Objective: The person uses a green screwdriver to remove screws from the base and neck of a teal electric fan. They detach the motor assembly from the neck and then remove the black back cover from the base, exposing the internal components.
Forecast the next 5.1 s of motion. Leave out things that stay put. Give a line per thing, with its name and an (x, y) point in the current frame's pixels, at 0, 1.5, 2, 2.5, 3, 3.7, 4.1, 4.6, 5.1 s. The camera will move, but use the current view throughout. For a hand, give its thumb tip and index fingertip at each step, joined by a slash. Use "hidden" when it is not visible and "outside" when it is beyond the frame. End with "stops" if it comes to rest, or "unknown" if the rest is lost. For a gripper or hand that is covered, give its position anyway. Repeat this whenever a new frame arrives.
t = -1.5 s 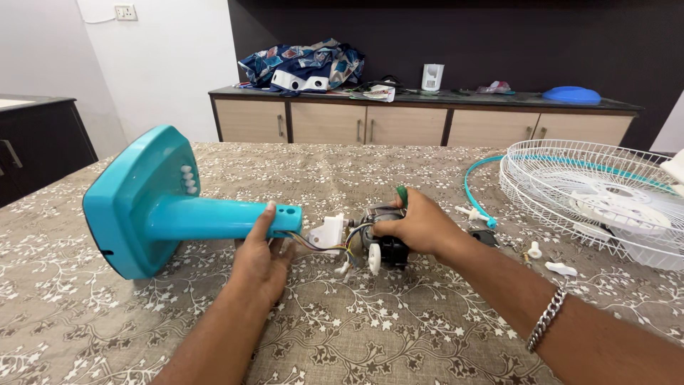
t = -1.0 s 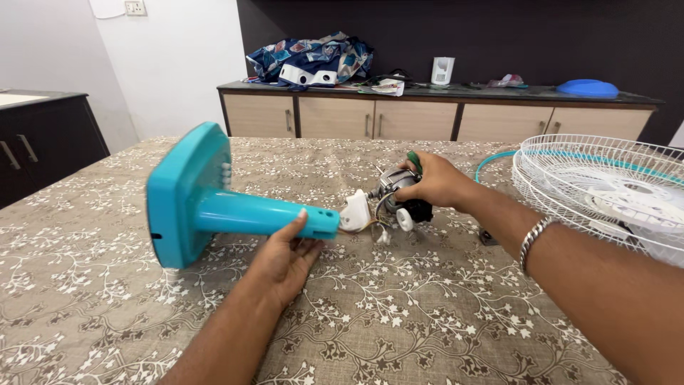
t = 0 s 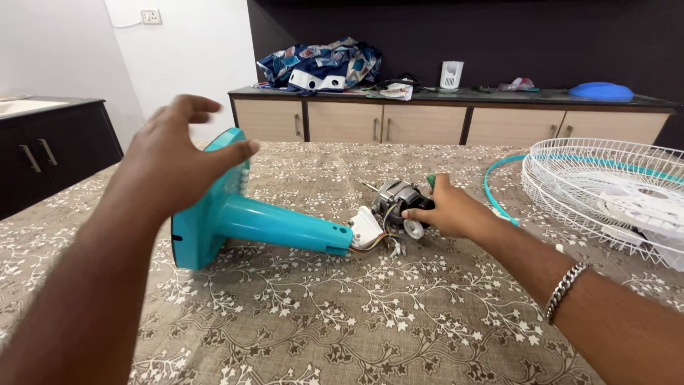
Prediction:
teal fan base with neck and black bottom cover: (222, 212) (374, 242) (370, 221) (400, 218) (394, 232) (357, 218) (351, 215) (368, 215) (348, 210)
metal fan motor assembly: (400, 206) (409, 184) (409, 184) (409, 184) (377, 163) (261, 201) (258, 208) (256, 199) (256, 199)
green screwdriver: (432, 182) (448, 201) (430, 188) (491, 165) (497, 182) (435, 153) (426, 149) (466, 150) (415, 183)
small silver screw: hidden hidden hidden (325, 172) (316, 185) (288, 182) (280, 179) stops
left hand: (253, 151)/(209, 121) (368, 209)/(358, 185) (324, 158)/(323, 146) (361, 187)/(372, 150) (361, 190)/(366, 166) (292, 193)/(238, 168) (275, 192)/(240, 165) (306, 169)/(296, 165) (303, 188)/(292, 181)
right hand: (406, 217)/(439, 184) (425, 211)/(437, 212) (372, 222)/(421, 191) (461, 199)/(480, 172) (445, 217)/(476, 196) (398, 175)/(418, 160) (391, 169)/(414, 157) (443, 140)/(451, 146) (400, 180)/(420, 184)

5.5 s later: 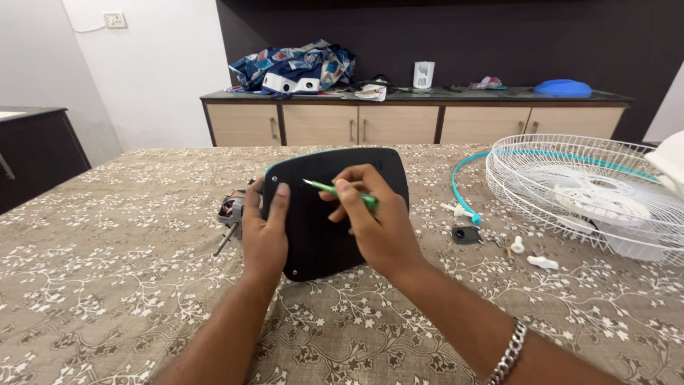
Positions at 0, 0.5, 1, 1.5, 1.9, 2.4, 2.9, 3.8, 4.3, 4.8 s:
green screwdriver: (342, 194) (309, 196) (300, 201) (307, 200) (303, 203) (299, 195) (300, 192) (268, 186) (280, 197) (280, 190)
left hand: (281, 189)/(273, 179) (274, 189)/(271, 180) (271, 188)/(272, 178) (272, 188)/(270, 181) (272, 188)/(271, 179) (267, 187)/(268, 180) (272, 187)/(268, 176) (269, 196)/(261, 166) (269, 187)/(267, 167) (272, 191)/(268, 174)
right hand: (341, 186)/(336, 188) (294, 195)/(308, 193) (279, 196)/(299, 197) (286, 196)/(306, 195) (284, 199)/(304, 198) (278, 194)/(294, 188) (269, 195)/(299, 179) (265, 214)/(253, 191) (269, 215)/(265, 199) (280, 198)/(265, 168)

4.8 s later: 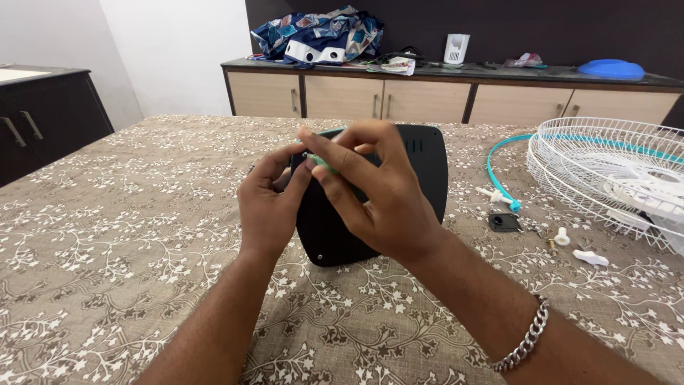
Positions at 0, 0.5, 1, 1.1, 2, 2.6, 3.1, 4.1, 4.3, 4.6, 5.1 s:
green screwdriver: (323, 164) (318, 160) (313, 156) (313, 155) (324, 171) (354, 159) (341, 202) (352, 195) (386, 159) (428, 180) (519, 220)
small silver screw: (306, 153) hidden hidden hidden hidden (276, 149) (285, 141) (284, 156) hidden hidden hidden
left hand: (306, 166)/(302, 147) (308, 165)/(303, 144) (304, 163)/(302, 142) (303, 167)/(304, 140) (302, 162)/(299, 144) (297, 144)/(288, 147) (313, 146)/(292, 144) (318, 139)/(309, 139) (340, 168)/(337, 163) (388, 189)/(369, 154) (312, 175)/(257, 172)
right hand: (321, 173)/(308, 137) (314, 178)/(304, 154) (322, 183)/(305, 163) (315, 191)/(304, 168) (322, 178)/(310, 154) (333, 163)/(337, 149) (327, 210)/(336, 200) (325, 203)/(334, 197) (360, 153)/(350, 176) (394, 183)/(385, 187) (509, 236)/(507, 235)

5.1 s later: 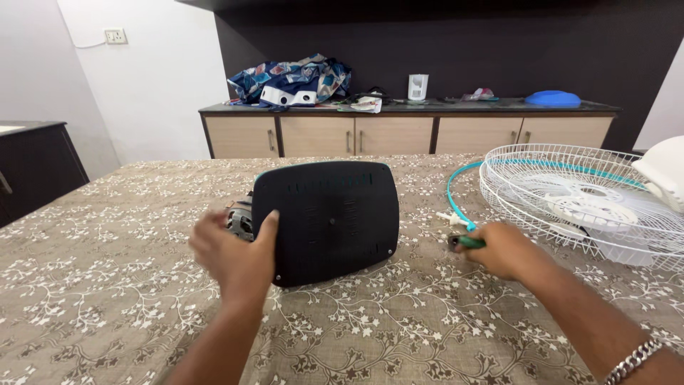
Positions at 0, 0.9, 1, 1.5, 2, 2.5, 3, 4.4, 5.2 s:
teal fan base with neck and black bottom cover: (326, 222) (343, 212) (336, 197) (273, 180) (306, 184) (310, 182) (315, 185) (317, 185) (308, 182)
green screwdriver: (468, 243) (473, 207) (435, 199) (342, 262) (352, 265) (355, 265) (353, 265) (344, 246) (331, 250)
left hand: (273, 216)/(221, 218) (305, 228)/(302, 231) (299, 221)/(304, 225) (272, 224)/(294, 216) (299, 228)/(315, 228) (303, 229)/(305, 220) (322, 248)/(310, 225) (304, 230)/(315, 223) (296, 229)/(309, 229)
right hand: (461, 258)/(460, 257) (468, 191)/(450, 210) (440, 183)/(425, 206) (324, 257)/(328, 253) (329, 257)/(337, 260) (330, 259)/(340, 262) (327, 258)/(339, 261) (332, 260)/(329, 221) (341, 263)/(327, 233)

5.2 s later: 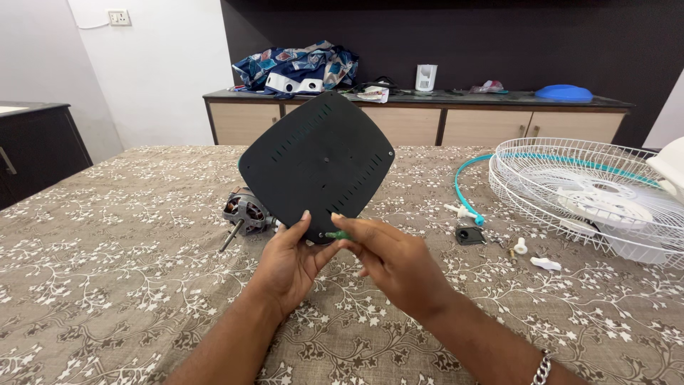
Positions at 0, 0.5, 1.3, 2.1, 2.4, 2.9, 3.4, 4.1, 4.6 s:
teal fan base with neck and black bottom cover: (317, 166) (327, 169) (325, 168) (326, 167) (326, 166) (337, 172) stops
green screwdriver: (340, 235) (352, 233) (347, 235) (345, 226) (355, 222) (339, 239) (340, 239) (355, 228) (341, 237)
right hand: (350, 249)/(337, 218) (346, 242)/(343, 209) (336, 247)/(333, 200) (351, 234)/(343, 200) (348, 231)/(345, 196) (343, 240)/(339, 204) (339, 252)/(334, 213) (353, 241)/(351, 209) (349, 243)/(341, 209)

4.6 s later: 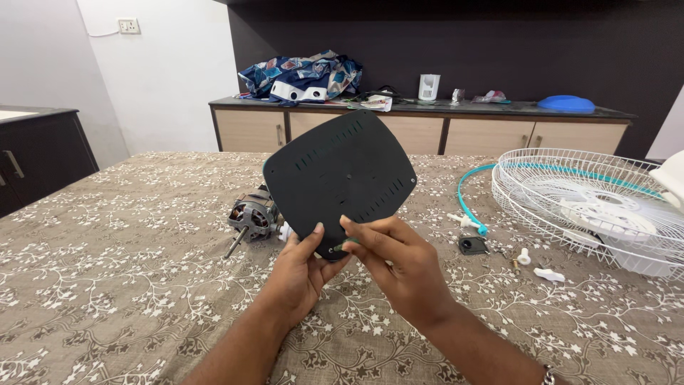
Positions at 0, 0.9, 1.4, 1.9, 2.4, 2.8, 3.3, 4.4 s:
teal fan base with neck and black bottom cover: (340, 182) (342, 182) (343, 184) (339, 182) (324, 176) (337, 182) (341, 183) (344, 184)
green screwdriver: (346, 247) (355, 240) (352, 242) (344, 247) (342, 245) (350, 245) (349, 249) (375, 240)
right hand: (353, 254)/(346, 219) (350, 253)/(349, 216) (351, 250)/(350, 219) (352, 253)/(345, 226) (352, 258)/(342, 229) (354, 257)/(346, 226) (350, 262)/(345, 229) (379, 236)/(377, 238)

